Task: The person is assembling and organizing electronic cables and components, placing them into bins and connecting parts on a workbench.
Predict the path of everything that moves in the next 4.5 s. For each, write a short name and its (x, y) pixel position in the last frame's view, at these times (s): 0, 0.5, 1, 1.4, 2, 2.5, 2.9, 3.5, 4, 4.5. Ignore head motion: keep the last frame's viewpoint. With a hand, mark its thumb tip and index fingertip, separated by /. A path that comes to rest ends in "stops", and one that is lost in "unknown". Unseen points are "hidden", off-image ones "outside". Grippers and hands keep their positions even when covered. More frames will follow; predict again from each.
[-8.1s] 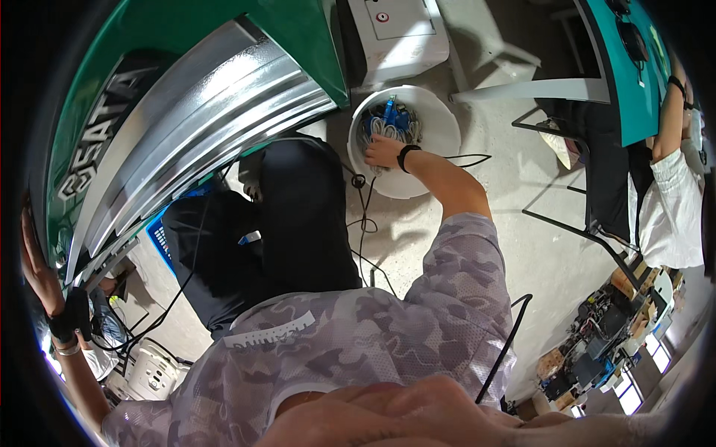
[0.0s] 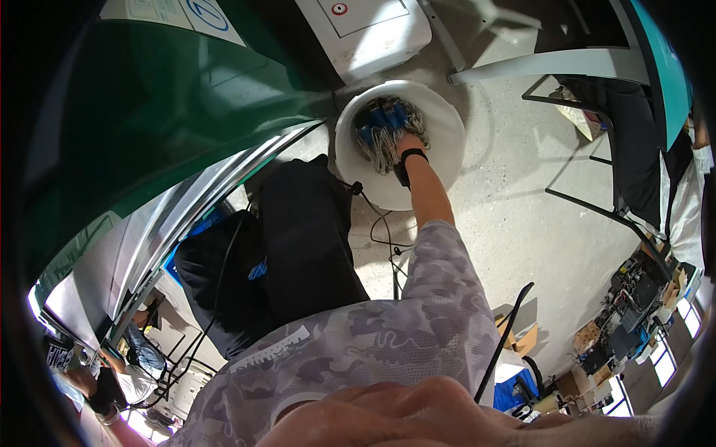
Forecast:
coiled silver cable with blue plug: hidden hidden hidden hidden hidden hidden (215, 309) (194, 398) (236, 385) (173, 381)
right hand: (397, 145)/(404, 141) (411, 135)/(419, 119) (389, 138)/(411, 120) (416, 115)/(431, 105) (505, 137)/(514, 129) (316, 153)/(321, 128) (216, 286)/(207, 265) (206, 406)/(187, 386) (251, 380)/(227, 377) (224, 393)/(216, 379)

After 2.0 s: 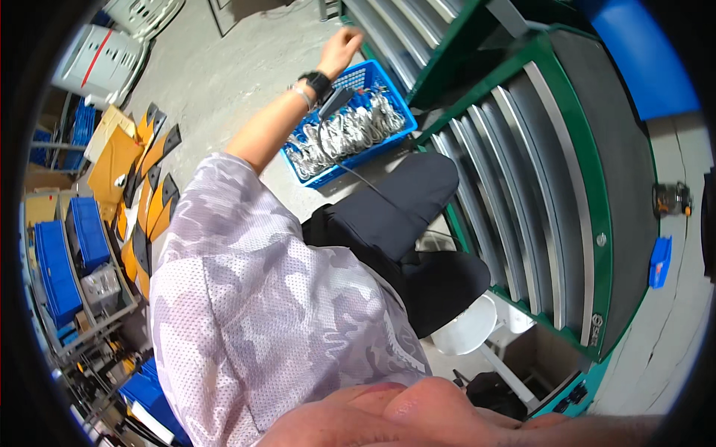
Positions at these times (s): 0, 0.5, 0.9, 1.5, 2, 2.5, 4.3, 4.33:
coiled silver cable with blue plug: hidden hidden (318, 119) (518, 314) (442, 301) (514, 265) (493, 323) (494, 327)
left hand: (363, 42)/(362, 43) (327, 150)/(320, 157) (323, 119)/(325, 126) (477, 314)/(489, 304) (461, 284)/(462, 277) (479, 254)/(484, 249) (466, 298)/(455, 286) (467, 299)/(455, 289)
right hand: (459, 372)/(461, 375) (504, 315)/(507, 311) (499, 286)/(504, 275) (507, 322)/(516, 298) (437, 311)/(463, 300) (478, 316)/(477, 297) (489, 309)/(488, 296) (487, 312)/(486, 298)

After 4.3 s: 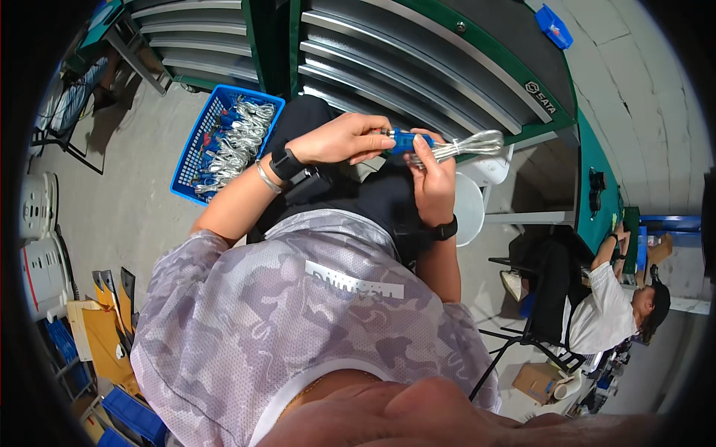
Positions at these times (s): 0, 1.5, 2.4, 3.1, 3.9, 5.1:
coiled silver cable with blue plug: (441, 146) (452, 159) (446, 160) (443, 153) (430, 144) (420, 152)
left hand: (394, 143)/(381, 148) (396, 157)/(400, 156) (393, 159)/(396, 158) (384, 143)/(385, 123) (387, 173)/(390, 149) (376, 148)/(376, 175)
right hand: (422, 141)/(414, 134) (438, 148)/(432, 144) (432, 150)/(423, 145) (445, 144)/(421, 135) (442, 145)/(421, 134) (422, 151)/(414, 144)

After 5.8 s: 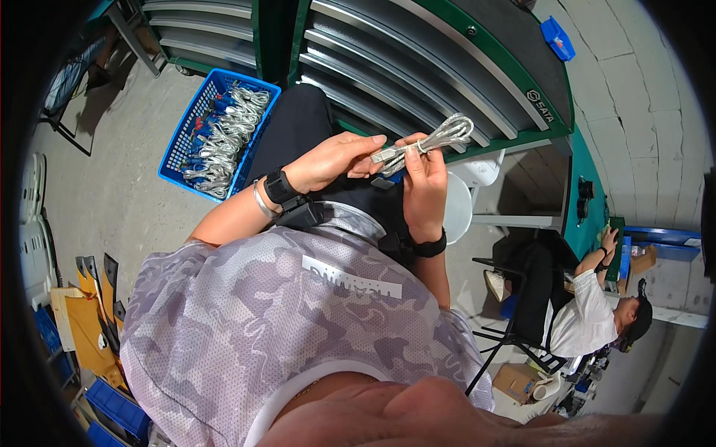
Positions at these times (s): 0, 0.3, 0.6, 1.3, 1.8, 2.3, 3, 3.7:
coiled silver cable with blue plug: (421, 148) (422, 147) (423, 148) (419, 149) (419, 149) (423, 152) (428, 134) (422, 133)
left hand: (381, 134)/(375, 172) (381, 138)/(373, 174) (379, 128)/(380, 157) (388, 161)/(375, 158) (386, 165)/(376, 156) (387, 184)/(395, 166) (384, 171)/(395, 155) (379, 160)/(387, 150)
right hand: (413, 148)/(409, 138) (414, 147)/(411, 136) (418, 149)/(412, 138) (420, 148)/(409, 135) (424, 147)/(409, 135) (442, 146)/(429, 134) (427, 149)/(428, 129) (422, 154)/(445, 138)

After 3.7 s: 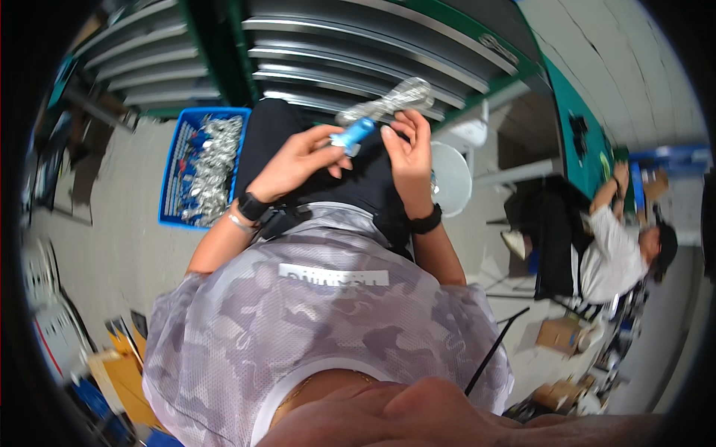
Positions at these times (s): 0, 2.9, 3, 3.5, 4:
left hand: (342, 150)/(350, 138) outside outside outside outside
right hand: (385, 132)/(405, 109) (395, 202)/(394, 205) (390, 203)/(388, 205) (390, 193)/(388, 195) (393, 188)/(392, 190)

